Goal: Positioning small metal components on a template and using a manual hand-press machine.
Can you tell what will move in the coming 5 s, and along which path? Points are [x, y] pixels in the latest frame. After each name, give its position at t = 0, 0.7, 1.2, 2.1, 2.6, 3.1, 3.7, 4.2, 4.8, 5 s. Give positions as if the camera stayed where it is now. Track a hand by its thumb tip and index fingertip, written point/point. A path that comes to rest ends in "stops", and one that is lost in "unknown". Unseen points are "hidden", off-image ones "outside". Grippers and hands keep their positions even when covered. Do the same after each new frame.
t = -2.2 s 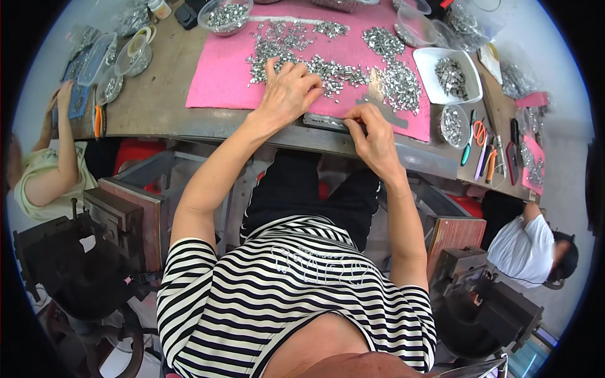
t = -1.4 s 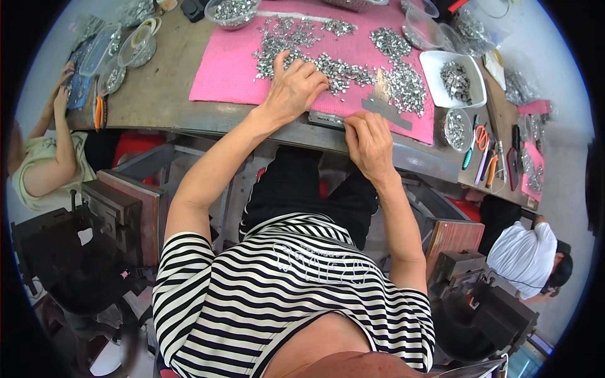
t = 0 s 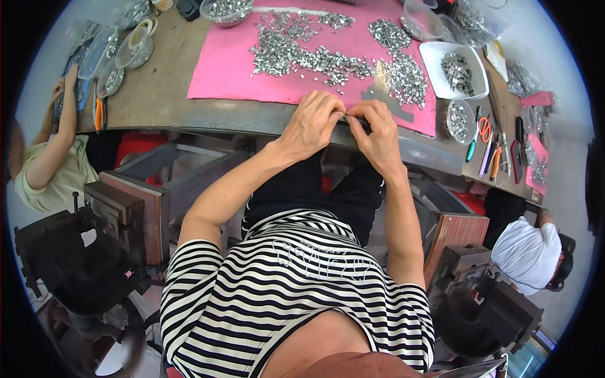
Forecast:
long dark metal template bar: [340, 121] [339, 115] [339, 115] [351, 120] [358, 120] [351, 118] [347, 118] [347, 118] [346, 119] [341, 116]
left hand: [338, 114]/[338, 109] [324, 94]/[324, 86] [330, 89]/[327, 83] [345, 107]/[344, 104] [350, 117]/[349, 113] [347, 121]/[351, 108] [295, 31]/[298, 26] [292, 32]/[295, 29] [309, 47]/[313, 43] [316, 84]/[320, 81]
right hand: [351, 118]/[353, 112] [339, 87]/[343, 85] [355, 114]/[358, 111] [382, 108]/[379, 103] [386, 110]/[384, 105] [375, 139]/[380, 120] [383, 135]/[386, 122] [383, 134]/[385, 123] [387, 134]/[386, 124] [391, 130]/[390, 122]

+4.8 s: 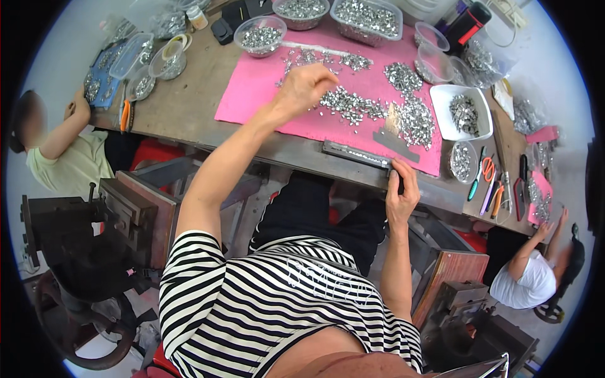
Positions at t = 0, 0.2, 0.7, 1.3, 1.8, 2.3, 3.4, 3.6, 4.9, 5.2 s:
long dark metal template bar: [357, 155] [352, 153] [352, 153] [352, 153] [352, 153] [353, 153] [371, 158] [368, 160] [357, 155] [357, 155]
left hand: [330, 84]/[333, 81] [333, 120]/[337, 118] [313, 115]/[315, 109] [320, 115]/[318, 113] [322, 121]/[319, 115] [323, 118]/[324, 115] [366, 157]/[367, 152] [365, 165]/[367, 156] [355, 70]/[353, 66] [352, 64]/[350, 63]
right hand: [394, 171]/[394, 162] [398, 168]/[398, 160] [335, 127]/[334, 121] [375, 134]/[379, 132] [381, 143]/[383, 140] [370, 155]/[374, 153] [398, 151]/[395, 146] [395, 152]/[394, 149] [379, 147]/[380, 143] [379, 144]/[379, 138]

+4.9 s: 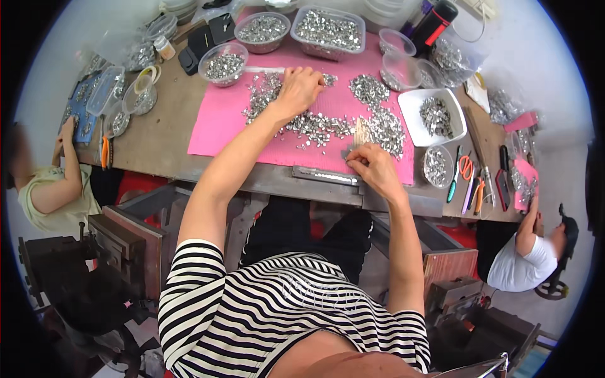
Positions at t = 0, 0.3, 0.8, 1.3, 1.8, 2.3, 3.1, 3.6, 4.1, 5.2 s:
left hand: [321, 87]/[319, 83] [318, 81]/[316, 80] [336, 149]/[339, 148] [338, 150]/[337, 146] [344, 153]/[343, 149] [339, 160]/[338, 156] [340, 172]/[339, 169] [330, 120]/[332, 113] [318, 82]/[318, 79] [333, 148]/[335, 145]
right hand: [351, 162]/[351, 158] [350, 160]/[350, 154] [347, 158]/[344, 152] [348, 159]/[349, 154] [355, 172]/[357, 170] [351, 176]/[353, 173] [364, 170]/[363, 166] stops

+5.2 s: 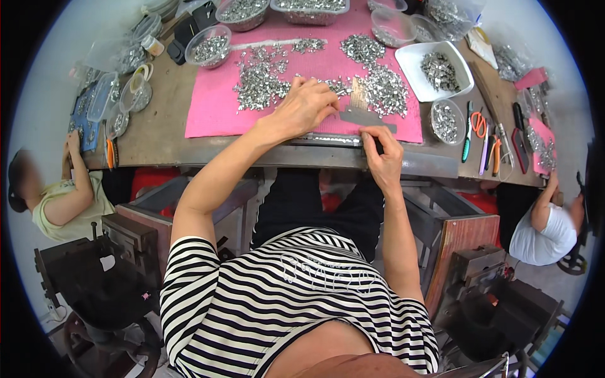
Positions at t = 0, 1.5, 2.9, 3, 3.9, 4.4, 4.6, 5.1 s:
left hand: [332, 113]/[334, 110] [349, 142]/[346, 134] [343, 123]/[346, 101] [344, 122]/[346, 98] [346, 123]/[347, 108] [350, 111]/[352, 105] [351, 108]/[352, 102] [338, 122]/[341, 116]
right hand: [366, 134]/[364, 129] [367, 132]/[366, 127] [363, 92]/[352, 85] [363, 93]/[352, 86] [378, 119]/[365, 108] [363, 114]/[362, 108] [361, 114]/[363, 109] [359, 139]/[361, 137]

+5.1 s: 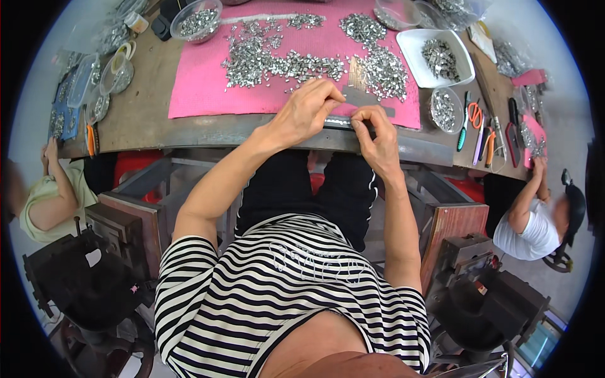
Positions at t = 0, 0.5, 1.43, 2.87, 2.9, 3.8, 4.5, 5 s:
left hand: [335, 103]/[338, 97] [342, 117]/[342, 114] [342, 88]/[343, 83] [345, 90]/[349, 87] [345, 90]/[348, 88] [348, 90]/[348, 83] [346, 81]/[349, 78] [360, 89]/[360, 90]
right hand: [355, 122]/[358, 119] [365, 119]/[364, 113] [368, 114]/[368, 109] stops

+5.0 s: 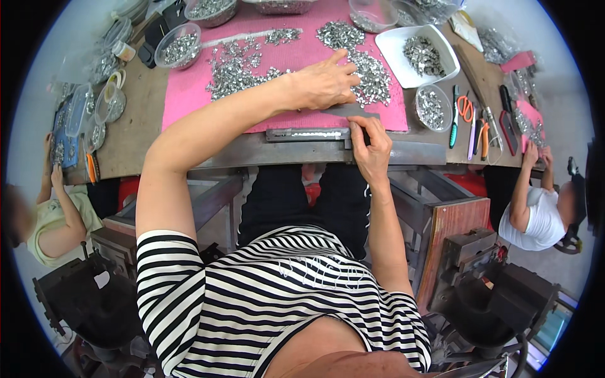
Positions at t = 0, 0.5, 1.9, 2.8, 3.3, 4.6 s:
long dark metal template bar: [310, 135] [310, 134] [317, 133] [319, 133] [454, 226] [474, 257]
left hand: [343, 98]/[344, 98] [330, 90]/[334, 85] [323, 133]/[325, 129] [281, 139]/[278, 120] [444, 200]/[457, 190] [447, 274]/[476, 249]
right hand: [352, 124]/[352, 119] [355, 121]/[353, 116] [353, 123]/[353, 119] [350, 152]/[354, 125] [442, 259]/[459, 255] outside

